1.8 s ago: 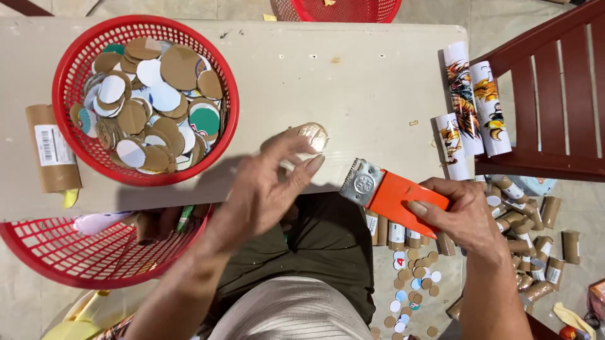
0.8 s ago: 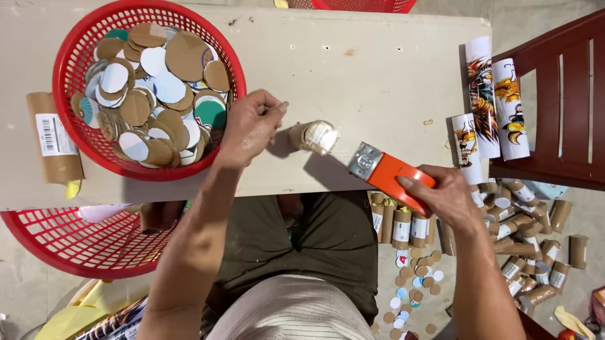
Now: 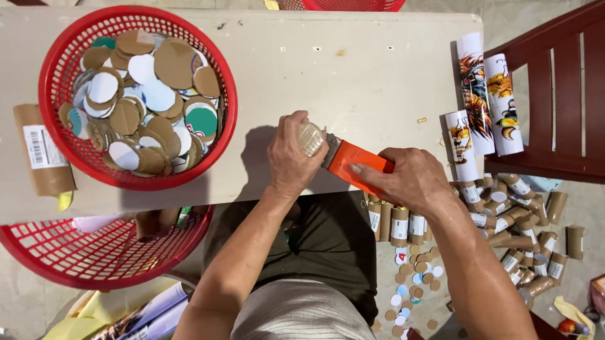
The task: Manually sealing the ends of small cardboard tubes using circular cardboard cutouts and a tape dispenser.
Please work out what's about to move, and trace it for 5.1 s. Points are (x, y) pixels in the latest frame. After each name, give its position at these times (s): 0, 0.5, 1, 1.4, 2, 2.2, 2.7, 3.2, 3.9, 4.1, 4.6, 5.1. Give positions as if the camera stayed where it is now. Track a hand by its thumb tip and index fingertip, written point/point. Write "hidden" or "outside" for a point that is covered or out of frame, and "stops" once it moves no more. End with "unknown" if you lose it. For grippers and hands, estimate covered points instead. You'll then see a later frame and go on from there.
orange tape dispenser: (357, 165) (382, 177) (394, 206) (396, 211) (390, 212) (392, 211) (385, 208) (383, 206) (382, 195) (379, 182) (375, 163) (380, 161)
cardboard tube with yellow stuffing: (308, 140) (293, 123) (295, 136) stops
green cardboard disc: (201, 120) (201, 120) (201, 120) (201, 120) (201, 120) (201, 120) (173, 118) (168, 116) (299, 130) stops
left hand: (328, 135)/(308, 115) (315, 126)/(286, 106) (293, 147)/(294, 119) (324, 161)/(304, 93) (206, 136)/(186, 118) (200, 130)/(186, 119) (157, 111)/(151, 116) (182, 133)/(160, 111) (309, 149)/(294, 113) (308, 154)/(292, 116) (308, 157)/(289, 109) (304, 135)/(277, 93)
right hand: (355, 170)/(381, 175) (386, 190)/(413, 195) (399, 216)/(409, 221) (405, 220)/(413, 223) (402, 221)/(414, 222) (403, 222)/(413, 223) (393, 219)/(403, 224) (393, 215)/(402, 219) (393, 206)/(400, 210) (393, 194)/(404, 193) (386, 174)/(398, 173) (395, 171)/(404, 167)

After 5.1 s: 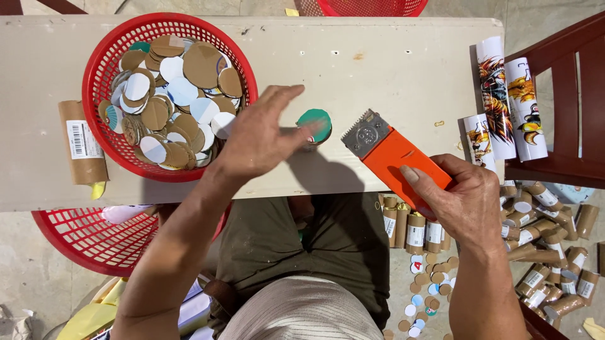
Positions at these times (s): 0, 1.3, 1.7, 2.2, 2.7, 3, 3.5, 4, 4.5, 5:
orange tape dispenser: (395, 158) (401, 160) (398, 162) (373, 160) (373, 154) (370, 149) (402, 180) (396, 195) (379, 196) (371, 208)
cardboard tube with yellow stuffing: (311, 133) (311, 133) (311, 133) (311, 133) (311, 133) (315, 132) (325, 130) (312, 137) stops
green cardboard disc: (314, 126) (314, 126) (314, 126) (314, 126) (314, 126) (317, 127) (327, 128) (317, 132) stops
left hand: (321, 128)/(298, 88) (281, 92)/(281, 102) (284, 98)/(285, 106) (296, 113)/(297, 121) (333, 143)/(292, 99) (336, 129)/(315, 108) (315, 150)/(342, 104) (317, 151)/(335, 155) (317, 159)/(333, 175) (322, 182)/(331, 184)
right hand: (410, 168)/(420, 166) (415, 166)/(423, 167) (410, 167)/(417, 172) (381, 164)/(391, 165) (378, 155)/(390, 165) (358, 154)/(399, 163) (409, 184)/(432, 200) (418, 205)/(417, 199) (391, 209)/(395, 200) (385, 224)/(389, 211)

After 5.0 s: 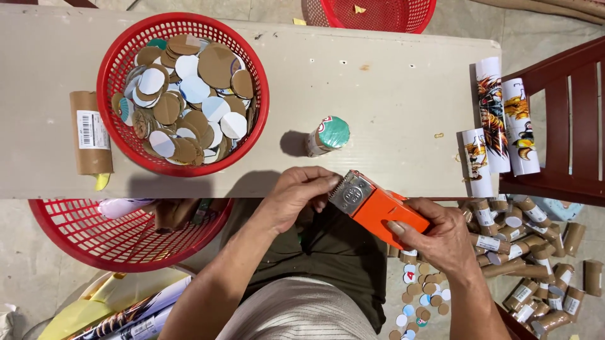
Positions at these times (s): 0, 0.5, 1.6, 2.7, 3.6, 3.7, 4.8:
orange tape dispenser: (378, 208) (411, 178) (382, 160) (408, 260) (426, 262) (448, 249) (375, 108)
cardboard tube with yellow stuffing: (326, 137) (326, 137) (334, 135) (374, 165) hidden hidden hidden
green cardboard disc: (333, 132) (333, 132) (337, 132) (394, 125) hidden hidden hidden
left hand: (333, 179)/(341, 183) (301, 94)/(301, 102) (350, 133)/(334, 110) (394, 166)/(370, 145) (466, 218)/(457, 186) (396, 219)/(389, 199) (298, 180)/(296, 159)
right hand: (391, 224)/(395, 212) (425, 184)/(427, 191) (375, 165)/(402, 178) (407, 266)/(411, 278) (422, 275)/(415, 278) (442, 267)/(437, 264) (431, 202)/(463, 198)

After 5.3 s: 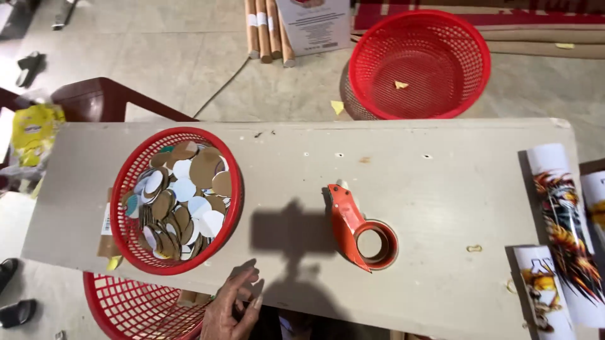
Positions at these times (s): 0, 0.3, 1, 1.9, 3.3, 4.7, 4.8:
orange tape dispenser: (359, 229) (359, 229) (359, 229) (359, 229) (356, 224) (341, 259) (338, 263)
brown cardboard disc: hidden hidden hidden hidden (238, 252) (262, 243) (264, 247)
left hand: (256, 299)/(249, 268) (268, 300)/(258, 268) (279, 309)/(271, 274) (258, 271)/(250, 232) (219, 246)/(230, 241) (265, 262)/(260, 226) (265, 263)/(261, 227)

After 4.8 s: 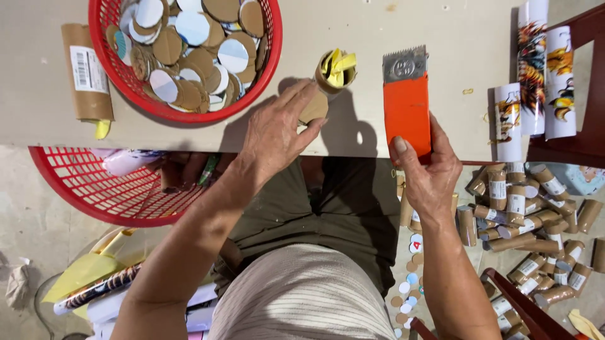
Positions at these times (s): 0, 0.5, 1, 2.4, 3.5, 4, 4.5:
orange tape dispenser: (406, 106) (427, 135) (426, 148) (378, 180) (355, 142) (351, 126) (396, 179)
left hand: (320, 121)/(311, 84) (318, 129)/(310, 94) (319, 131)/(309, 84) (291, 110)/(295, 116) (280, 117)/(268, 80) (326, 115)/(306, 85) (304, 134)/(331, 87)
right hand: (400, 138)/(421, 111) (426, 170)/(433, 150) (424, 182)/(433, 162) (393, 202)/(398, 178) (358, 145)/(374, 150) (344, 148)/(375, 144) (411, 189)/(416, 180)

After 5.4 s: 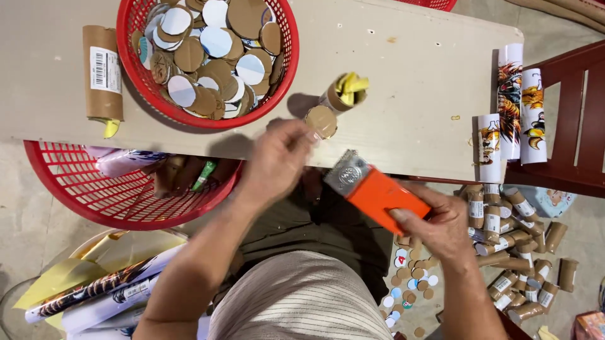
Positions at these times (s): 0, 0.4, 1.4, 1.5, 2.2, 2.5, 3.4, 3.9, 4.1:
orange tape dispenser: (376, 193) (384, 168) (359, 156) (378, 154) (398, 213) (394, 212) (392, 240) (384, 267) (389, 275)
cardboard tube with barcode label: (318, 125) (318, 125) (317, 128) (317, 125) (296, 131) (276, 155) (451, 184) hidden hidden
brown cardboard disc: (320, 122) (320, 122) (317, 127) (317, 124) (304, 107) hidden hidden hidden hidden
left hand: (309, 132)/(307, 143) (288, 81)/(281, 90) (337, 129)/(321, 112) (332, 128)/(317, 111) (300, 159)/(274, 132) (286, 168)/(272, 139) (449, 198)/(425, 168) (517, 219)/(482, 197) (577, 237)/(543, 189)
right hand: (397, 210)/(398, 187) (399, 179)/(404, 174) (358, 171)/(382, 168) (355, 174)/(379, 173) (401, 223)/(417, 217) (400, 222)/(414, 217) (397, 239)/(402, 233) (374, 267)/(377, 254) (378, 269)/(380, 245)

